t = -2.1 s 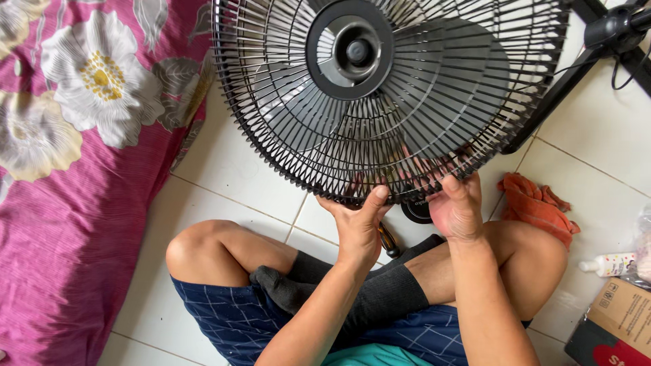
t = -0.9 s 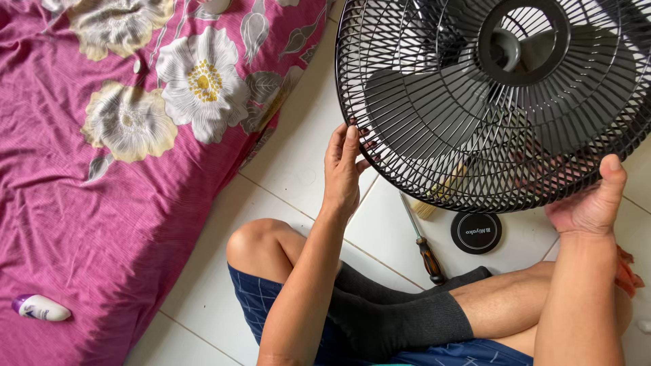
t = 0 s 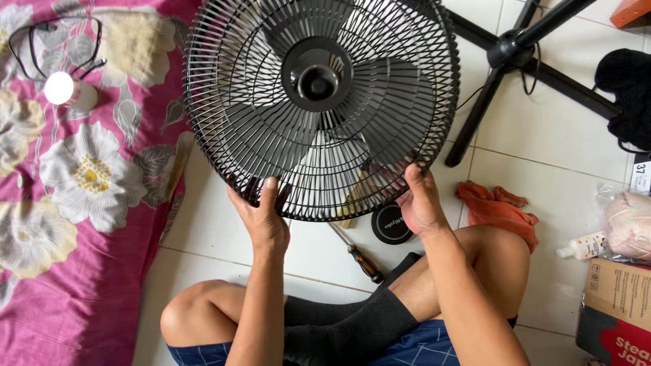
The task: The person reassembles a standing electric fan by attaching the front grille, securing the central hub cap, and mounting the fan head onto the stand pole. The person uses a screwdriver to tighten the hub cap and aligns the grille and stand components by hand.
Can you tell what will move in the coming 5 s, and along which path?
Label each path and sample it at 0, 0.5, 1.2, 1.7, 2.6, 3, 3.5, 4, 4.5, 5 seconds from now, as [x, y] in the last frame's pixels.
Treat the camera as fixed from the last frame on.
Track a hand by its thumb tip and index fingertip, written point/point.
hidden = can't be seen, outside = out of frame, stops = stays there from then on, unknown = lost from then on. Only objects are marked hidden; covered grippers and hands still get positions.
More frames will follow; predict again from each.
black fan head with wire grille: [320, 86] [318, 94] [324, 97] [328, 88] [323, 92] [333, 121] [348, 138] [344, 144] stops
left hand: [271, 183]/[235, 169] [249, 185]/[229, 160] [280, 186]/[217, 164] [431, 208]/[450, 122] [421, 198]/[446, 133] [423, 196]/[424, 127] [408, 132]/[377, 40] [407, 122]/[376, 55] [409, 121]/[379, 61] [409, 122]/[378, 66]
right hand: [413, 170]/[393, 152] [431, 159]/[416, 138] [419, 156]/[429, 116] [407, 161]/[428, 112] [417, 165]/[433, 118] [423, 151]/[447, 111] [418, 136]/[431, 88] [391, 88]/[388, 35] stops

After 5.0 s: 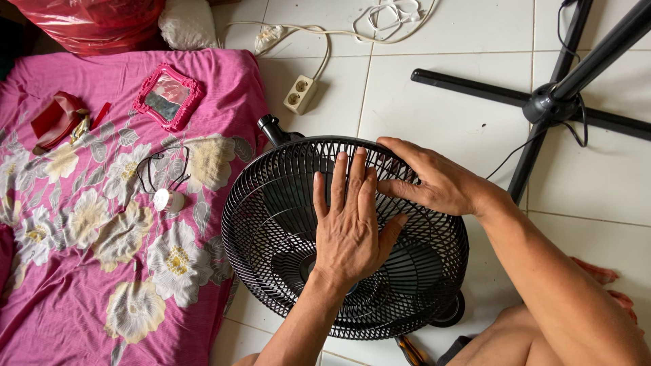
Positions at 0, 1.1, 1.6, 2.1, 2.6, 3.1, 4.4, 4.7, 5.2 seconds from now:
black fan head with wire grille: [344, 238] [351, 247] [342, 238] [343, 228] [349, 225] [351, 225] [338, 227] [334, 229] [324, 238]
left hand: [405, 216]/[370, 171] [331, 200]/[291, 159] [310, 191]/[265, 161] [334, 189]/[285, 167] [370, 221]/[288, 177] [373, 221]/[298, 174] [339, 227]/[258, 182] [278, 240]/[250, 202] [240, 244]/[276, 213]
right hand: [381, 188]/[381, 137] [379, 201]/[366, 149] [337, 183]/[341, 128] [341, 183]/[338, 131] [338, 189]/[335, 135] [337, 192]/[320, 140] [303, 197]/[310, 141] [317, 192]/[312, 142] [308, 229]/[292, 181]

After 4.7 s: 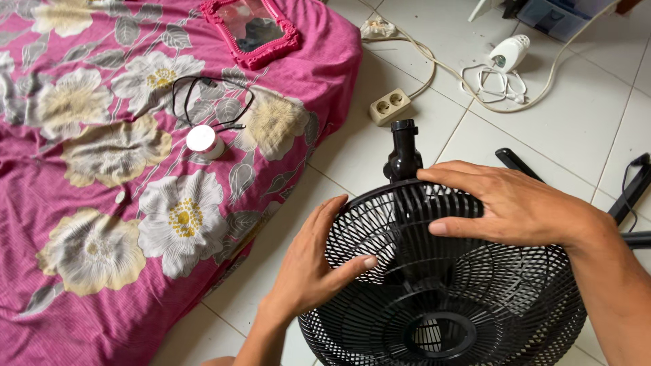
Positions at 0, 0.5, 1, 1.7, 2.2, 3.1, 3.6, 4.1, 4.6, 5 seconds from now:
black fan head with wire grille: [439, 285] [414, 283] [397, 275] [390, 278] [391, 279] [415, 249] [432, 247] [441, 250] [440, 301] [441, 276]
left hand: [373, 263]/[338, 197] [300, 236]/[335, 217] [326, 284]/[321, 229] [320, 280]/[321, 228] [321, 283]/[320, 231] [320, 263]/[310, 219] [316, 249]/[301, 215] [292, 262]/[321, 238] [396, 341]/[395, 294] [417, 315]/[426, 271]
right hand: [436, 235]/[429, 174] [379, 259]/[372, 195] [361, 238]/[356, 179] [327, 267]/[333, 215] [330, 269]/[327, 217] [331, 222]/[327, 173] [375, 286]/[398, 243] [406, 276]/[435, 255] [407, 328]/[423, 291] outside

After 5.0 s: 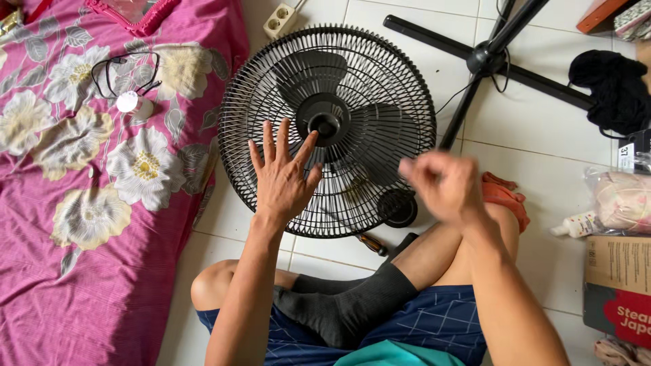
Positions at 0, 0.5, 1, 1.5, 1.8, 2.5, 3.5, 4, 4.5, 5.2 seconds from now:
black fan head with wire grille: [328, 130] [324, 132] [332, 141] [331, 148] [335, 146] [335, 146] [335, 146] [335, 146] [335, 146] [338, 133]
round black Miyako hub cap: [397, 208] [389, 203] [395, 258] [390, 172] [351, 156] [351, 161] [347, 160] [369, 149] [386, 142] [384, 168]
left hand: [319, 165]/[313, 131] [337, 162]/[325, 132] [343, 169]/[310, 138] [340, 168]/[303, 140] [323, 157]/[320, 138] [328, 157]/[327, 141] [318, 155]/[335, 165] [362, 186]/[360, 178] [285, 165]/[265, 147] [279, 161]/[228, 143]
right hand: [404, 164]/[413, 177] [376, 217]/[387, 190] [384, 289]/[380, 231] [430, 153]/[363, 149] [326, 186]/[365, 118] [330, 190]/[370, 127] [332, 188]/[361, 135] [386, 139]/[355, 144] [417, 128]/[369, 135] [353, 190]/[401, 145]

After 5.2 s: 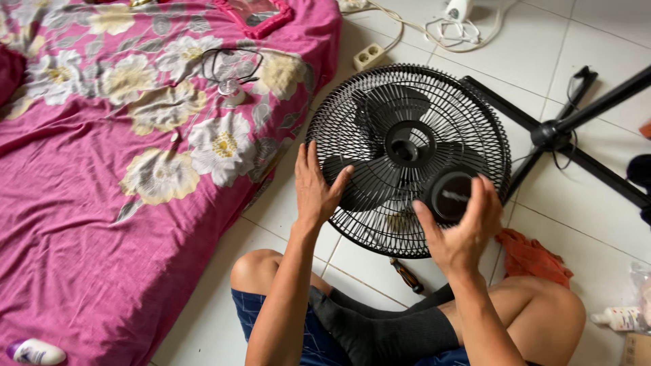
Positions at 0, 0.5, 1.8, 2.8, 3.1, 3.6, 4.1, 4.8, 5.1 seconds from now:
black fan head with wire grille: [407, 161] [400, 167] [410, 173] [393, 170] [390, 167] [393, 166] [398, 166] stops
round black Miyako hub cap: [454, 195] [433, 171] [424, 174] [399, 151] [402, 153] [399, 152] [399, 152] [394, 154] [401, 150]
left hand: [350, 169]/[311, 142] [351, 168]/[318, 139] [403, 175]/[401, 156] [371, 176]/[364, 152] [370, 176]/[364, 152] [368, 176]/[366, 153] [365, 177]/[369, 153] [367, 176]/[377, 145] [384, 168]/[383, 136]
right hand: [419, 208]/[474, 179] [412, 191]/[459, 144] [394, 202]/[441, 162] [382, 175]/[401, 136] [386, 174]/[405, 139] [383, 173]/[400, 140] [383, 173]/[400, 138] [383, 176]/[403, 138] [426, 168]/[455, 142]

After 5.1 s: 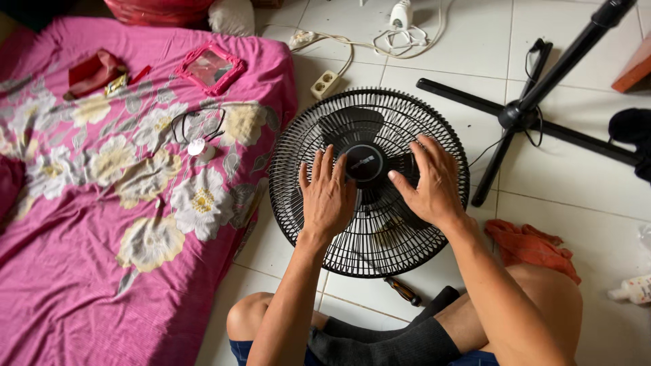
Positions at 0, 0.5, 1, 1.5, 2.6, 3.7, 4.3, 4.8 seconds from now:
black fan head with wire grille: [368, 182] [371, 177] [389, 166] [389, 162] [376, 182] [390, 177] [371, 177] [376, 182]
round black Miyako hub cap: [363, 163] [354, 161] [357, 161] [354, 160] [351, 168] [355, 164] [341, 170] [343, 176]
left hand: [351, 184]/[343, 154] [372, 178]/[367, 143] [365, 179]/[370, 142] [359, 179]/[367, 143] [371, 185]/[362, 145] [362, 191]/[362, 149] [345, 195]/[345, 155] [346, 205]/[334, 149]
right hand: [392, 174]/[416, 141] [422, 172]/[458, 158] [422, 167]/[458, 153] [423, 161]/[458, 147] [423, 174]/[456, 160] [426, 192]/[464, 175] [410, 189]/[434, 168] [378, 218]/[385, 195]

